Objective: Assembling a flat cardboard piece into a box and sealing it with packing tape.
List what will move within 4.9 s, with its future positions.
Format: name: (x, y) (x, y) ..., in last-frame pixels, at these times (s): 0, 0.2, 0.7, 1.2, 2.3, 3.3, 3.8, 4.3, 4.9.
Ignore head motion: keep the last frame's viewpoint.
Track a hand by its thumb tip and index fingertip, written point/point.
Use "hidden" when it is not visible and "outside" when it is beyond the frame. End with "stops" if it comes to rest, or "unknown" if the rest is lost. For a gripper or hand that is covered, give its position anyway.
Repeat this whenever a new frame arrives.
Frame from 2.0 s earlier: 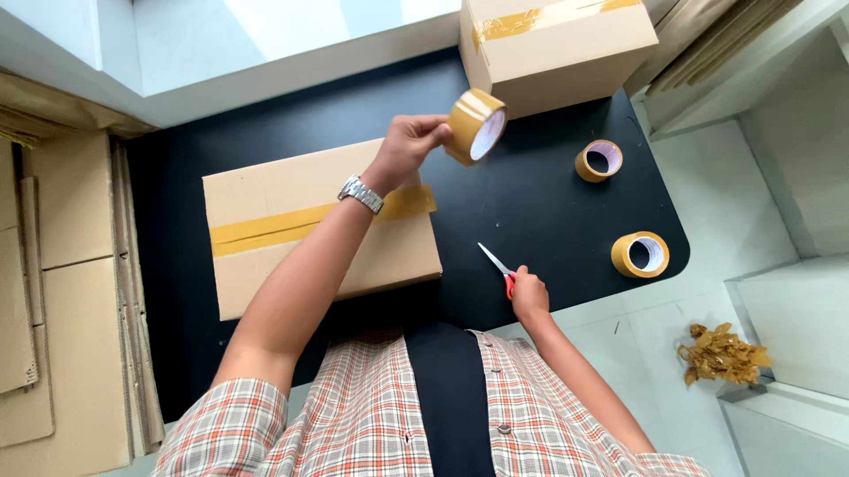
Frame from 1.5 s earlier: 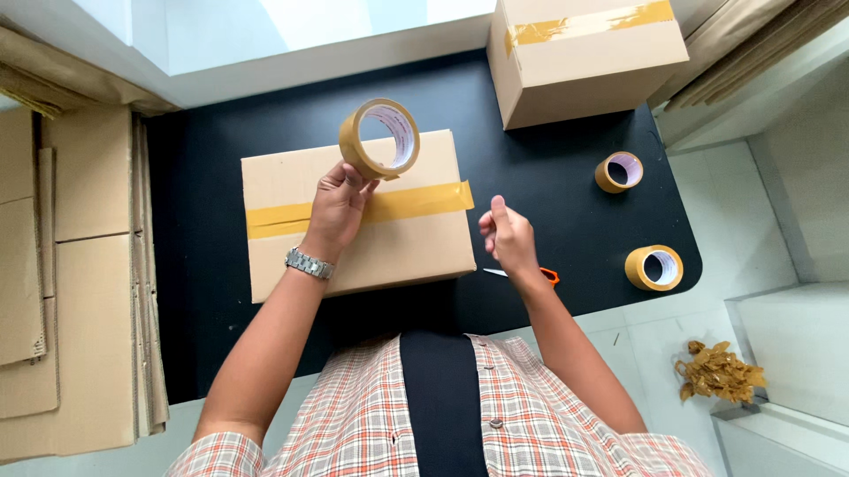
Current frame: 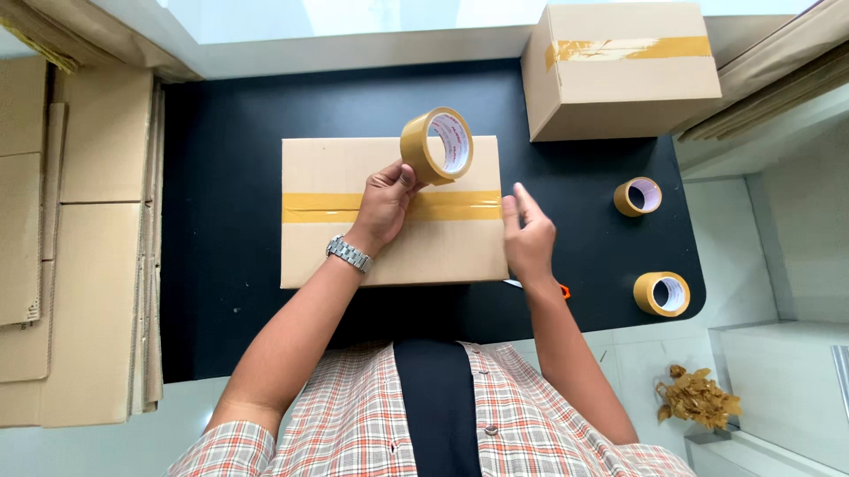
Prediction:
brown cardboard box: (393, 212) (391, 213) (392, 210) (395, 210) (407, 208) (401, 190) (445, 205) (427, 156) (432, 146)
brown packing tape roll: (436, 146) (437, 148) (437, 144) (435, 141) (560, 172) hidden hidden (528, 165) (580, 154)
left hand: (411, 163)/(422, 148) (413, 164)/(423, 149) (414, 159)/(424, 144) (419, 158)/(427, 142) (337, 190)/(276, 161) (272, 178)/(286, 159) (282, 181)/(315, 149) (319, 190)/(318, 182) (358, 232)/(353, 227)
right hand: (508, 197)/(515, 185) (485, 221)/(505, 191) (486, 217)/(492, 250) (453, 192)/(489, 158) (587, 195)/(580, 196) (531, 201)/(521, 205) (536, 183)/(528, 194) (572, 174)/(563, 173) (605, 173)/(591, 172)

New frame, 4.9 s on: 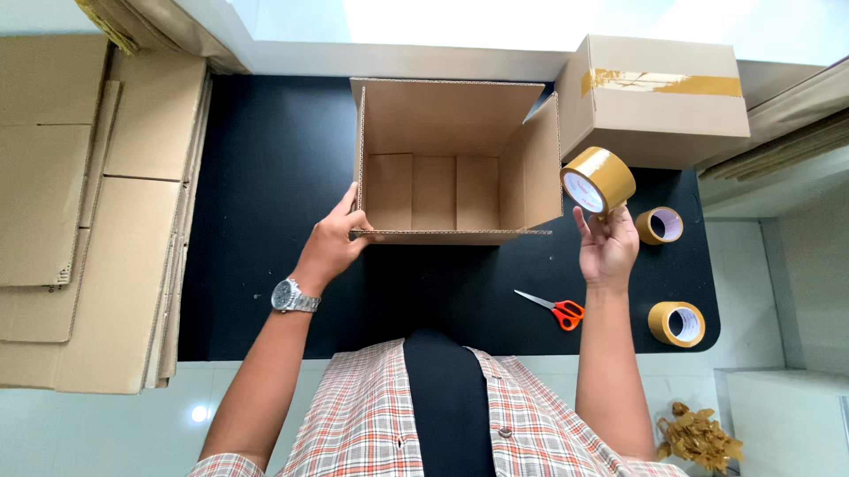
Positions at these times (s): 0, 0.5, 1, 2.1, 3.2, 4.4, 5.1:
brown cardboard box: (454, 162) (404, 218) (396, 222) (396, 225) (407, 236) stops
brown packing tape roll: (598, 180) (511, 208) (493, 219) (455, 181) (455, 211) (459, 225) (457, 224)
left hand: (375, 239)/(370, 234) (345, 246)/(352, 246) (316, 311)/(330, 278) (327, 265)/(297, 228) (416, 248)/(411, 207) (453, 240)/(444, 210) (447, 240)/(443, 207)
right hand: (623, 200)/(608, 199) (520, 213)/(516, 206) (519, 226)/(512, 226) (475, 164)/(478, 169) (480, 208)/(474, 213) (506, 230)/(499, 231) (512, 238)/(525, 233)

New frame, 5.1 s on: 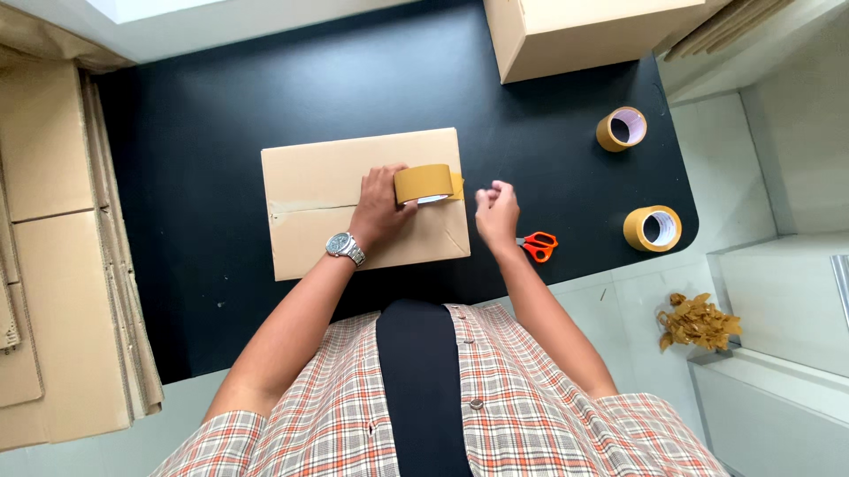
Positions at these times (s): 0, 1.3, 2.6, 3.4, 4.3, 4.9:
brown cardboard box: (365, 204) (352, 227) (348, 249) (369, 210) (378, 194) (382, 192)
brown packing tape roll: (423, 184) (306, 215) (247, 322) (268, 260) (276, 232) hidden
left hand: (415, 202)/(406, 168) (298, 225)/(314, 191) (241, 316)/(234, 284) (262, 261)/(261, 227) (265, 228)/(271, 210) (276, 215)/(276, 204)
right hand: (482, 191)/(494, 184) (435, 226)/(437, 192) (442, 222)/(446, 187) (463, 203)/(472, 173) (468, 190)/(478, 156) (416, 196)/(452, 160)

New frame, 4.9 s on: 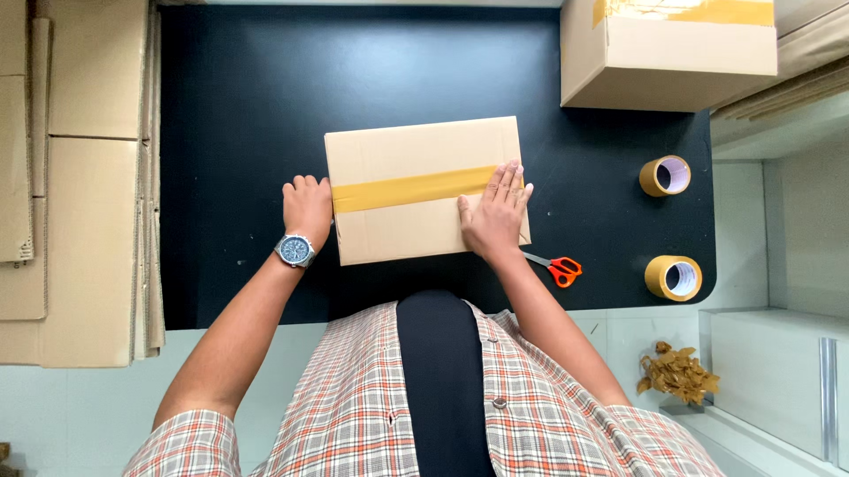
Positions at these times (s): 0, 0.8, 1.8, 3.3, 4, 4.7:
brown cardboard box: (426, 191) (440, 192) (447, 185) (466, 162) (495, 152) (480, 166)
orange-handled scissors: (554, 266) (554, 266) (554, 266) (554, 266) (574, 263) (425, 252)
left hand: (321, 199)/(322, 189) (332, 198)/(336, 188) (337, 189)/(342, 184) (366, 198)/(388, 159) (385, 192)/(395, 147) (377, 193)/(401, 155)
right hand: (459, 199)/(501, 167) (514, 177)/(510, 169) (532, 170)/(511, 169) (553, 159)/(551, 132) (575, 284)/(582, 277) (421, 267)/(426, 284)

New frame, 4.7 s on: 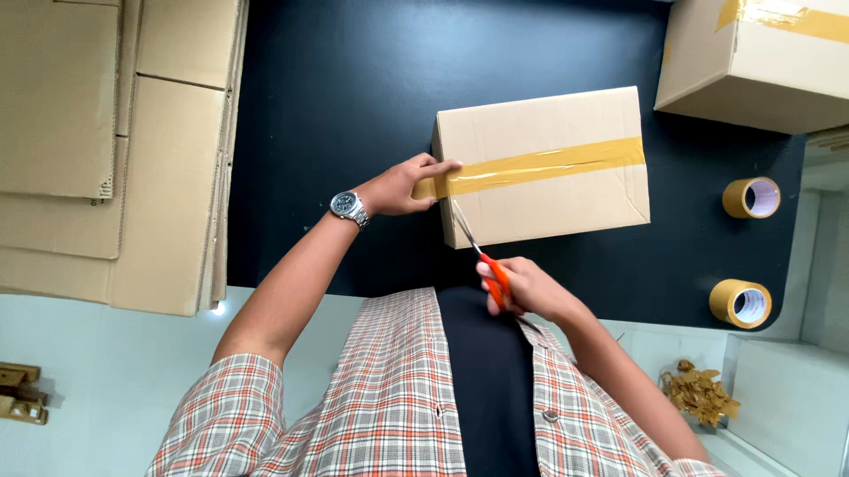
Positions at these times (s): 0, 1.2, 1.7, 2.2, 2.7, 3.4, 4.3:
brown cardboard box: (541, 167) (533, 170) (533, 170) (533, 170) (533, 170) (524, 171) (544, 176)
brown packing tape roll: (424, 188) (411, 206) (394, 199) (382, 209) (395, 217) (414, 230) (424, 232)
orange-handled scissors: (486, 261) (433, 241) (562, 203) (630, 288) (605, 271) stops
left hand: (433, 201)/(456, 160) (423, 213)/(436, 153) (400, 209)/(405, 190) (388, 200)/(385, 199) (395, 204)/(387, 209) (417, 216)/(420, 184) (425, 232)/(432, 219)
right hand: (481, 275)/(486, 293) (436, 258)/(443, 278) (616, 258)/(596, 244) (618, 310)/(635, 310) (662, 263)/(665, 270) (433, 177)/(436, 178) (432, 188)/(440, 181)

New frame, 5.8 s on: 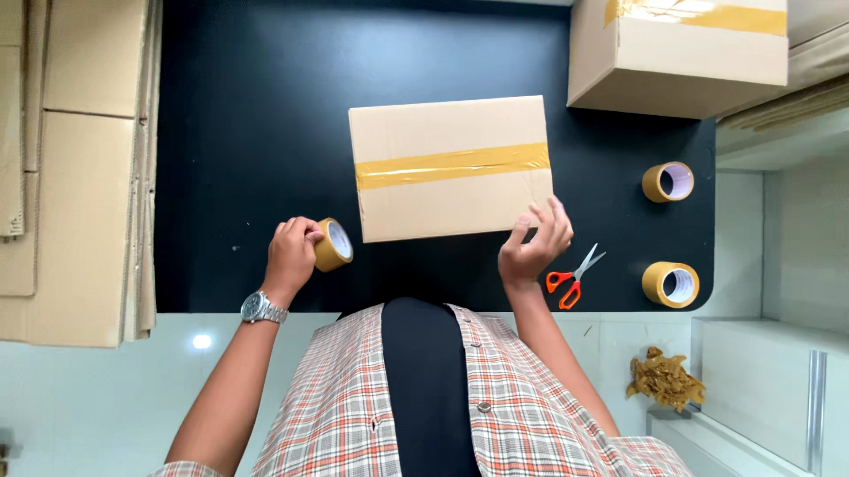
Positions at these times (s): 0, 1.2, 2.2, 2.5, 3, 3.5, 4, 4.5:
brown cardboard box: (452, 168) (491, 176) (403, 172) (404, 209) (435, 230) (434, 235) (448, 241) (597, 111)
brown packing tape roll: (332, 245) (332, 257) (312, 310) stops
left hand: (326, 232)/(317, 238) (307, 242)/(274, 221) (300, 185)/(321, 208) (307, 179)/(339, 199) (325, 238)/(296, 225) (465, 242)/(462, 197) (337, 269)/(351, 284) (455, 203)/(438, 153)
right hand: (527, 215)/(531, 207) (352, 289)/(355, 243) (454, 172)/(484, 171) (498, 186)/(488, 202) (529, 204)/(522, 221) (517, 226)/(510, 215) (523, 263)/(534, 234) (720, 181)/(710, 162)

